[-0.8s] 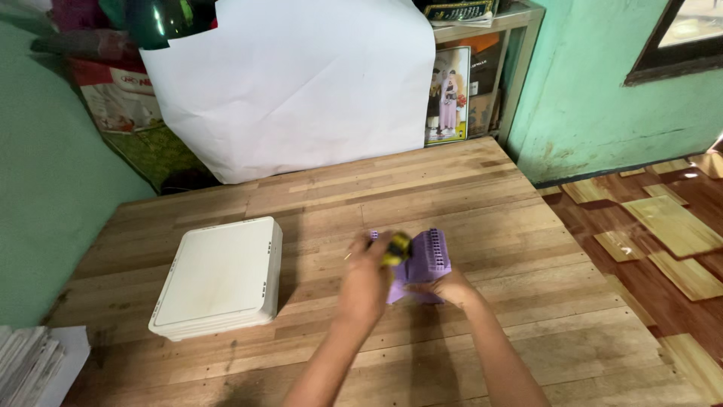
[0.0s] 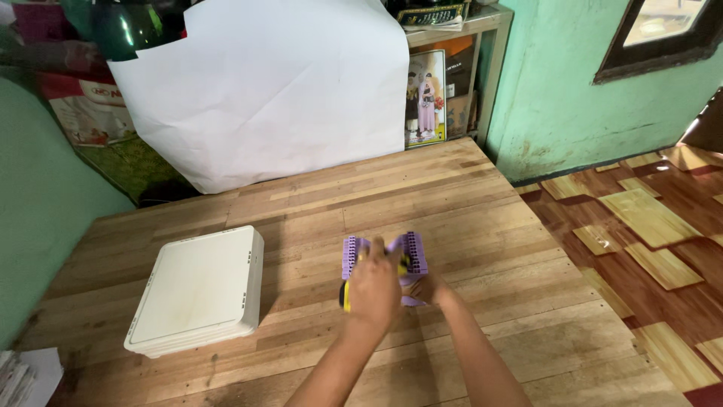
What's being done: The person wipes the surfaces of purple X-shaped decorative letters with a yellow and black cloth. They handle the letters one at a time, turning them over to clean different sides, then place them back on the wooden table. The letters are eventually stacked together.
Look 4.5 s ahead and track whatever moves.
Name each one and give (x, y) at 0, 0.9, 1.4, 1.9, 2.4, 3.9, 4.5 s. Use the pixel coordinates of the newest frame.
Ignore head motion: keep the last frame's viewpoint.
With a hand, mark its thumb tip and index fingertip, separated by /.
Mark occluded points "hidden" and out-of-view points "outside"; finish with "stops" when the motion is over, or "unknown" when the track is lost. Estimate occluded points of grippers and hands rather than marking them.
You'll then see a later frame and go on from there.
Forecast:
stack of purple X-shaped letters: (395, 269) (376, 274) (382, 271) (397, 271) (388, 266) stops
yellow and black cloth: (367, 283) (383, 247) (415, 294) (358, 262) (351, 294) (304, 273) (314, 258)
left hand: (388, 278)/(394, 260) (422, 238)/(419, 227) (443, 285)/(429, 277) (374, 250)/(368, 232) (372, 279)/(361, 272) (327, 263)/(343, 244) (325, 249)/(338, 228)
right hand: (408, 267)/(399, 262) (392, 291)/(395, 266) (386, 292)/(419, 282) (391, 295)/(395, 273) (406, 265)/(396, 264) (385, 294)/(391, 268) (385, 294)/(391, 271)

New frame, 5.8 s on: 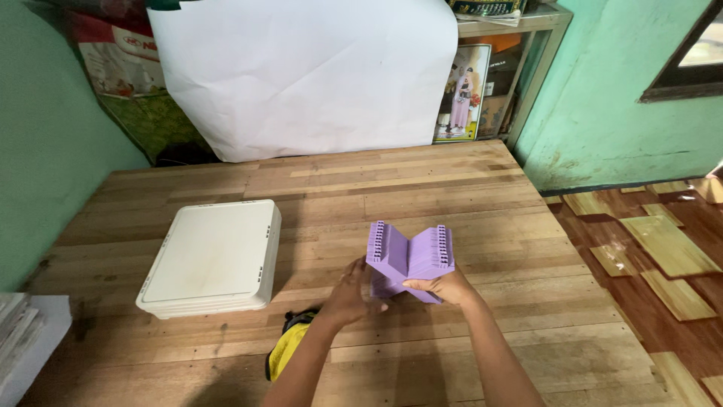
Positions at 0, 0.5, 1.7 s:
stack of purple X-shaped letters: (408, 262) (408, 262) (440, 251)
left hand: (384, 310)/(362, 257) (393, 303)/(386, 262) (436, 288)/(420, 256)
right hand: (407, 285)/(413, 260) (404, 287)/(412, 263) (461, 295)/(469, 264)

